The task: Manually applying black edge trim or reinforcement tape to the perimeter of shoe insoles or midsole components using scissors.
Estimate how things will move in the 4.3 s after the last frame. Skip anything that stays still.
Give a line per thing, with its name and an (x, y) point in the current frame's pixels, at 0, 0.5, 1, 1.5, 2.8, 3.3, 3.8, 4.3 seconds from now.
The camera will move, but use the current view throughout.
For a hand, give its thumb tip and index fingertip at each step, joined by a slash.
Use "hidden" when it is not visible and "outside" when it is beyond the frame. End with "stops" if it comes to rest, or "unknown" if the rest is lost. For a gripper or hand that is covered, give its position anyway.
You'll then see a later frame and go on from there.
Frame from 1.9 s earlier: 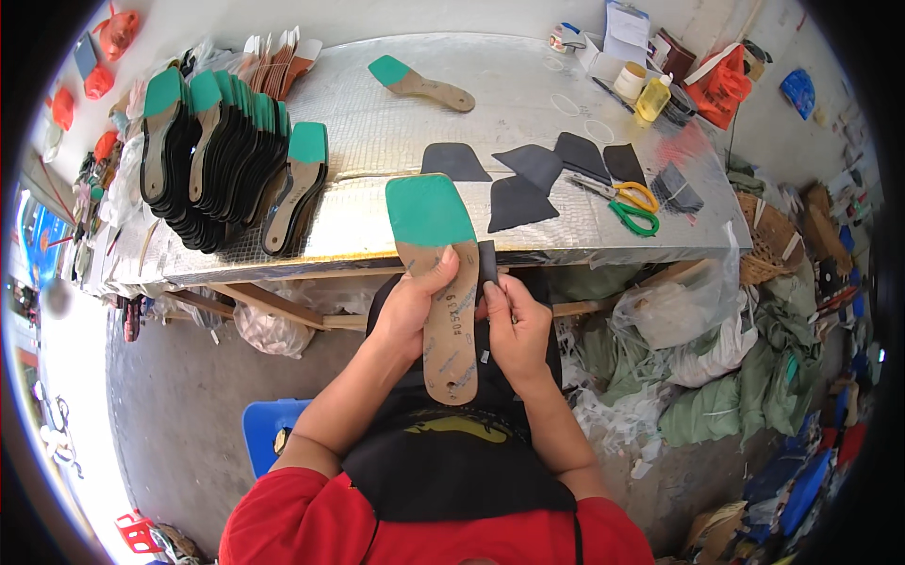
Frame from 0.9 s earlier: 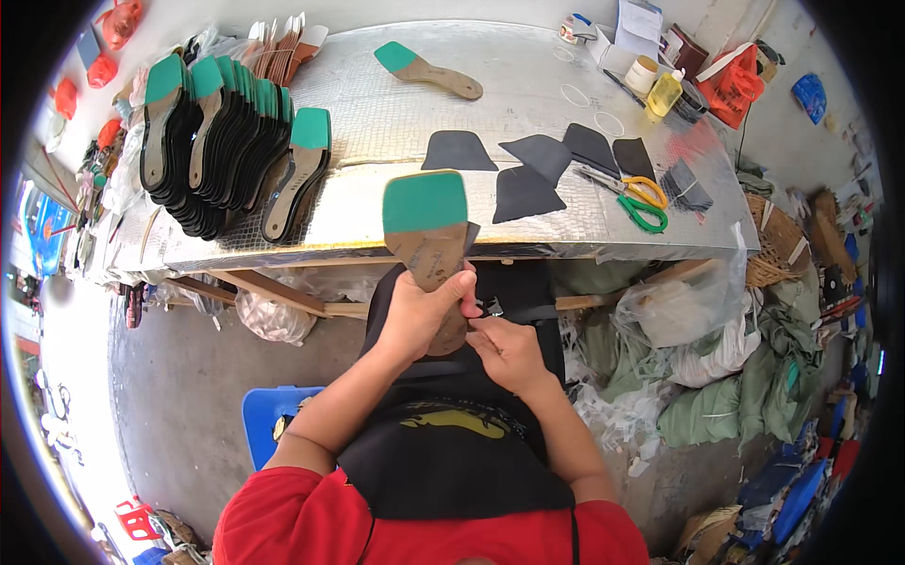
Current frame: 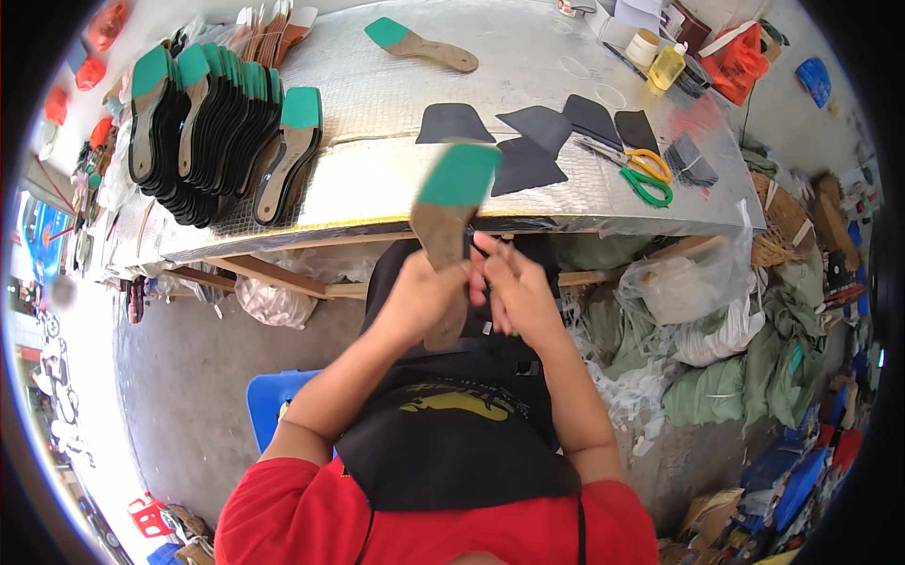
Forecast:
tan insole with green toe: (447, 237) (398, 192) (420, 223) (415, 293) (427, 268) (400, 280) (363, 304) (349, 312)
long black trim strip: (471, 254) (438, 288) (548, 223) (492, 257) (475, 294) (456, 288) (476, 279) (467, 287)
small thread snips: hidden (438, 342) (564, 244) (496, 295) (508, 302) (482, 292) (458, 349) (410, 321)
left hand: (468, 265)/(477, 264) (423, 193)/(437, 205) (448, 264)/(445, 279) (439, 268)/(433, 277) (422, 215)/(443, 235) (385, 239)/(423, 276) (316, 251)/(355, 286) (309, 267)/(346, 291)
right hand: (483, 268)/(474, 255) (444, 337)/(445, 313) (530, 239)/(515, 249) (508, 289)/(503, 272) (483, 304)/(480, 321) (464, 296)/(461, 301) (456, 305)/(437, 324) (410, 290)/(392, 312)

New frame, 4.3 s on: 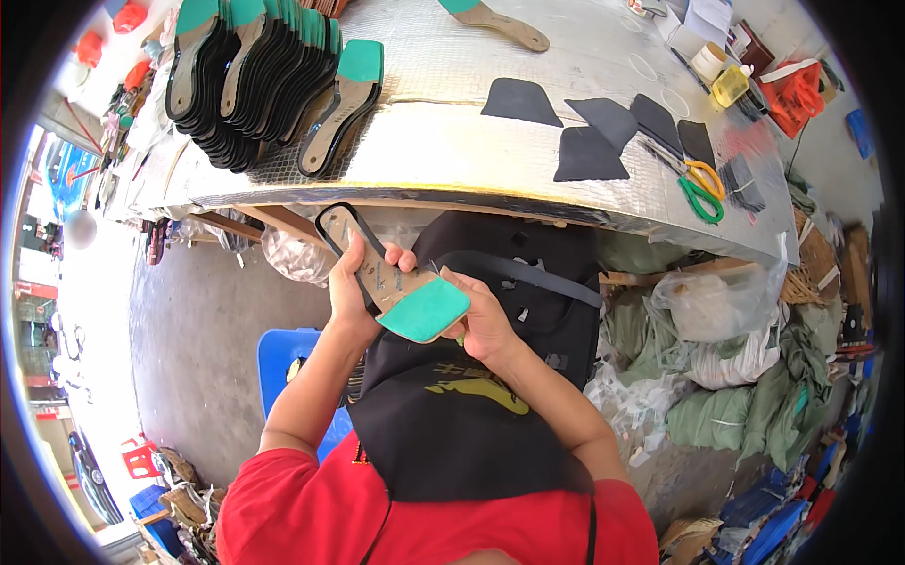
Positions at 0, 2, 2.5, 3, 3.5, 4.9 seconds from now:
tan insole with green toe: (387, 280) (452, 294) (453, 278) (478, 247) (496, 224) (345, 95)
long black trim strip: (520, 270) (556, 294) (556, 294) (556, 294) (556, 294) (465, 248)
small thread snips: (450, 297) hidden hidden (517, 262) hidden hidden
left hand: (350, 227)/(388, 257) (439, 184)/(473, 221) (413, 159)/(458, 192) (349, 151)/(455, 141) (480, 218)/(519, 236) (361, 110)/(326, 94)
right hand: (454, 265)/(432, 285) (468, 310)/(466, 311) (471, 287)/(480, 302) (516, 259)/(518, 246) (555, 254)/(568, 213) (471, 249)/(475, 242)

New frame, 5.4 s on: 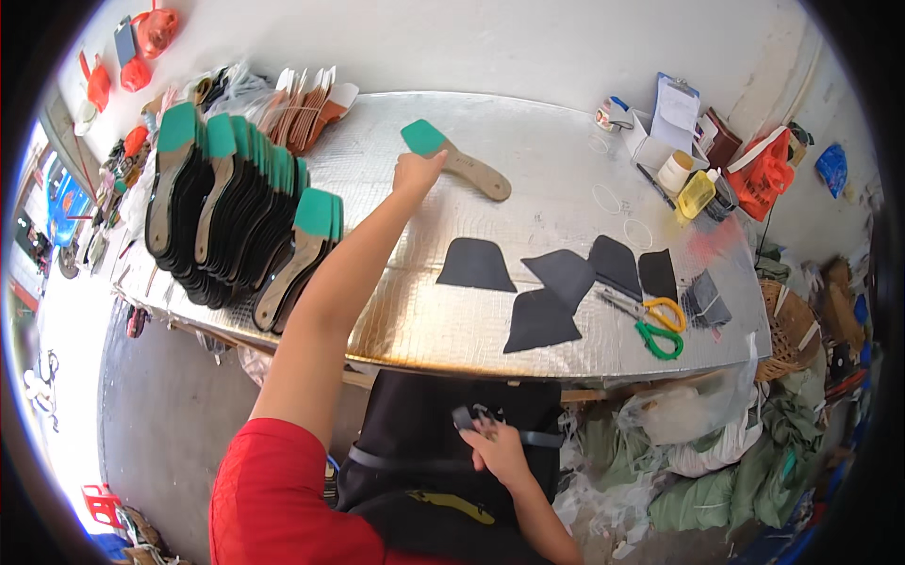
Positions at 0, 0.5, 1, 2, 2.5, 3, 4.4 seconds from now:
tan insole with green toe: (454, 160) (441, 155) (470, 425) (464, 455) (460, 453) (458, 439) (458, 447)
long black trim strip: (465, 422) (570, 412) (517, 384) (528, 383) (503, 397) (491, 402) (497, 419)
small thread snips: (488, 422) (589, 422) hidden hidden (515, 415) (513, 428) (498, 441)
left hand: (444, 157)/(418, 169) (437, 139)/(440, 134) (480, 376)/(501, 353) (467, 396)/(486, 373) (464, 391)/(487, 370) (458, 381)/(469, 372) (485, 425)/(484, 433)
right hand: (466, 430)/(461, 431) (561, 416)/(551, 413) (516, 401)/(521, 379) (529, 397)/(521, 388) (502, 407)/(503, 391) (494, 420)/(487, 410) (500, 415)/(493, 407)

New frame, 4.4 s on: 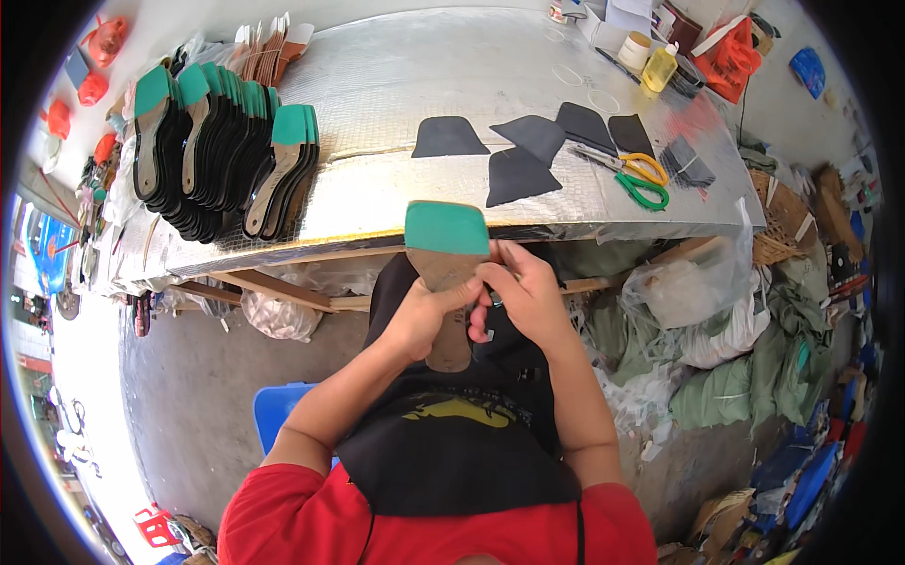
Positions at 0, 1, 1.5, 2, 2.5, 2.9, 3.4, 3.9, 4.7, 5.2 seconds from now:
tan insole with green toe: (448, 280) (387, 221) (347, 199) (416, 293) (431, 308) (462, 297) (429, 281) (424, 273) (402, 283) (408, 296)
long black trim strip: (489, 268) (446, 296) (450, 293) (497, 284) (482, 258) (490, 263) (474, 298) (477, 288) (458, 264) (473, 282)
small thread snips: (495, 294) (468, 337) (464, 324) (460, 311) (456, 298) (476, 304) (499, 311) (505, 302) (498, 340) (486, 338)
left hand: (478, 277)/(480, 289) (410, 216)/(424, 225) (363, 182)/(398, 177) (445, 287)/(433, 276) (452, 262)/(455, 267) (470, 251)/(479, 248) (427, 230)/(450, 242) (420, 231)/(454, 253) (363, 229)/(406, 259) (382, 240)/(411, 268)
right hand: (491, 262)/(483, 259) (464, 332)/(470, 321) (429, 309)/(421, 314) (505, 270)/(501, 270) (461, 293)/(470, 282) (473, 279)/(474, 273) (480, 306)/(475, 317) (485, 298)/(479, 304) (502, 295)/(475, 315) (481, 295)/(456, 306)

